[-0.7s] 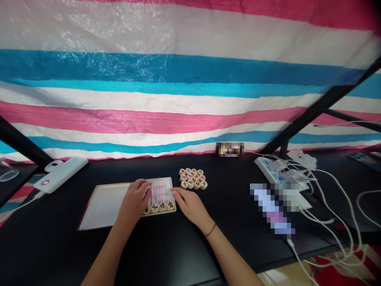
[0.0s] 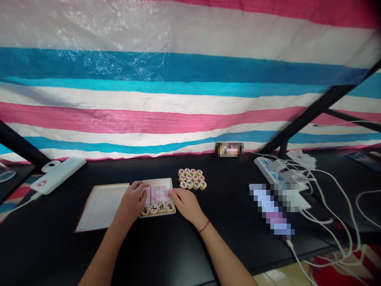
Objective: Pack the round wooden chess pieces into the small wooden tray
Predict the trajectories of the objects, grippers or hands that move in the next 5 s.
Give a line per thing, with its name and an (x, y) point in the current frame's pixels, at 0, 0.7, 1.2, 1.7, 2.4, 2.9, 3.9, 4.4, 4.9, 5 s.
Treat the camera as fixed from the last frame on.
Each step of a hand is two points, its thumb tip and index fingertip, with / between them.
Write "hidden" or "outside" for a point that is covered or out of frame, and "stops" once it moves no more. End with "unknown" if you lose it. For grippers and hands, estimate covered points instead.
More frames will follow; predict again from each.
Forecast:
round wooden chess piece, black character: (145, 211) (145, 211) (148, 209) (147, 209) (148, 209) (175, 202) (209, 191) (186, 194) stops
left hand: (145, 189)/(149, 186) (151, 198)/(151, 207) (155, 214)/(156, 202) (146, 213)/(148, 207) (149, 208)/(149, 207) (171, 198)/(168, 197) (157, 189)/(159, 189) stops
right hand: (170, 190)/(173, 203) (171, 188)/(170, 198) (160, 216)/(161, 196) (163, 217)/(161, 196) (163, 218)/(162, 195) (168, 203)/(165, 194) (206, 192)/(206, 189) (185, 196)/(185, 192) stops

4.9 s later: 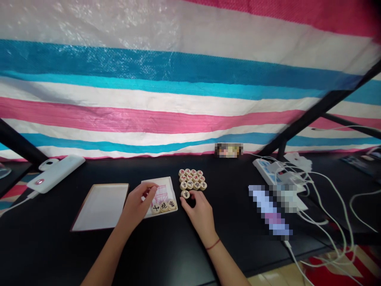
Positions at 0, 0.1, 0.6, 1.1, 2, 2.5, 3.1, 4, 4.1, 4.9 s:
round wooden chess piece, black character: (164, 207) (164, 207) (164, 207) (164, 207) (164, 202) (165, 200) (172, 204) (173, 199) (176, 198) (196, 192)
round wooden chess piece, black character: hidden hidden hidden hidden hidden hidden hidden (165, 199) (161, 196) (159, 193)
left hand: (156, 187)/(158, 190) (156, 188)/(158, 190) (157, 192)/(160, 193) (158, 199)/(157, 204) (162, 203)/(161, 208) (164, 201)/(165, 199) (170, 204)/(171, 202) (169, 200)/(171, 200) (166, 197)/(169, 195) (163, 195)/(167, 190)
right hand: (184, 196)/(187, 194) (184, 196)/(187, 195) (184, 195)/(186, 193) (175, 203)/(175, 194) (166, 214)/(166, 196) (166, 213)/(167, 196) (169, 208)/(166, 199) (176, 203)/(170, 197) (182, 200)/(175, 195) (192, 194)/(193, 188)

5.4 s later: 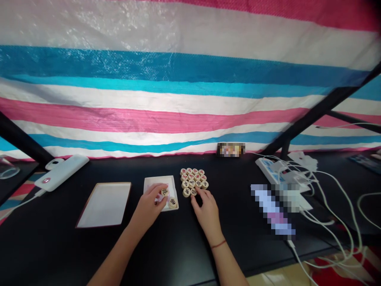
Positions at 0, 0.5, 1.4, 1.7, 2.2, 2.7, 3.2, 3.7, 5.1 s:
round wooden chess piece, black character: (164, 192) (184, 191) (195, 191) stops
round wooden chess piece, cross-shaped character: hidden hidden (158, 206) (159, 207) (160, 204) (160, 196) (160, 196) (162, 195) (201, 191)
round wooden chess piece, black character: hidden hidden hidden hidden hidden (170, 206) (211, 192) (202, 194) hidden
left hand: (166, 195)/(169, 188) (167, 198)/(172, 188) (158, 211)/(161, 204) (158, 208)/(164, 205) (163, 206)/(167, 205) (167, 199)/(168, 193) (168, 198)/(165, 197) (166, 197)/(169, 187) (167, 211)/(169, 203)
right hand: (196, 195)/(194, 188) (183, 194)/(182, 187) (191, 198)/(190, 193) (167, 210)/(162, 204) (169, 209)/(162, 206) (167, 208)/(165, 199) (210, 194)/(212, 189) (202, 196)/(202, 192) (202, 196)/(203, 191)

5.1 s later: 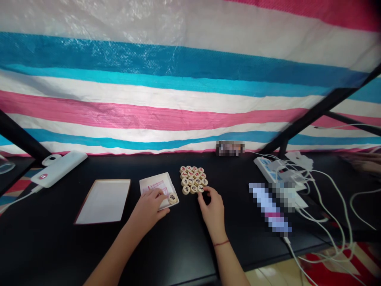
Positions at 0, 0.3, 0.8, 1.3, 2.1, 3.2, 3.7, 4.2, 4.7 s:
round wooden chess piece, black character: (172, 197) (172, 197) (172, 200) (173, 201) (173, 193) (186, 196) (204, 192) stops
left hand: (167, 208)/(169, 200) (165, 209)/(165, 209) (171, 210)/(171, 198) (173, 204)/(179, 199) (173, 197)/(176, 189) (180, 206)/(181, 193) (175, 202)/(178, 192) (174, 201)/(178, 193) (168, 205)/(170, 193)
right hand: (202, 193)/(203, 189) (201, 193)/(201, 189) (180, 208)/(178, 196) (177, 209)/(174, 196) (199, 200)/(198, 193) (188, 200)/(187, 192) (205, 194)/(204, 187) (207, 195)/(207, 187) (206, 194)/(208, 191)

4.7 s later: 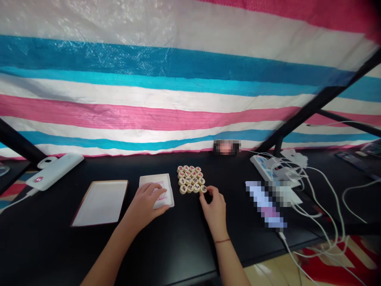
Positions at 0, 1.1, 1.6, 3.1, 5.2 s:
small shallow tray: (156, 191) (157, 192) (156, 191) (159, 180) (159, 180)
folded red-and-white chessboard sheet: (160, 192) (160, 192) (151, 191) (204, 209) (201, 209)
left hand: (165, 205)/(167, 192) (144, 184)/(147, 178) (142, 187)/(148, 180) (148, 201)/(147, 187) (153, 214)/(156, 219)
right hand: (203, 192)/(204, 190) (178, 190)/(173, 188) (159, 186)/(158, 186) (184, 217)/(177, 215) (147, 233)/(149, 236)

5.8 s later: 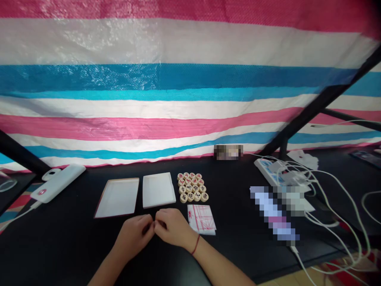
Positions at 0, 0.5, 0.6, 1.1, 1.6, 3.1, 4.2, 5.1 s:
small shallow tray: (158, 190) (158, 190) (158, 190) (158, 190) (158, 190) (158, 213) (165, 223) (166, 224)
folded red-and-white chessboard sheet: (201, 219) (201, 219) (201, 219) (201, 219) (201, 219) (186, 206) (161, 229) (161, 229)
round wooden chess piece, red character: (180, 176) (180, 176) (180, 176) (180, 176) (180, 176) (180, 176) hidden (159, 208)
left hand: (152, 222)/(148, 234) (153, 221)/(150, 231) (152, 221)/(150, 231) (152, 220)/(151, 229) (152, 220)/(150, 229) (144, 200)/(146, 194) (149, 201)/(153, 202) (146, 200)/(151, 198)
right hand: (158, 224)/(160, 229) (159, 224)/(161, 229) (159, 224)/(160, 229) (159, 223)/(160, 229) (159, 223)/(160, 229) (191, 222)/(183, 217) (174, 177)/(176, 175) (159, 213)/(155, 208)

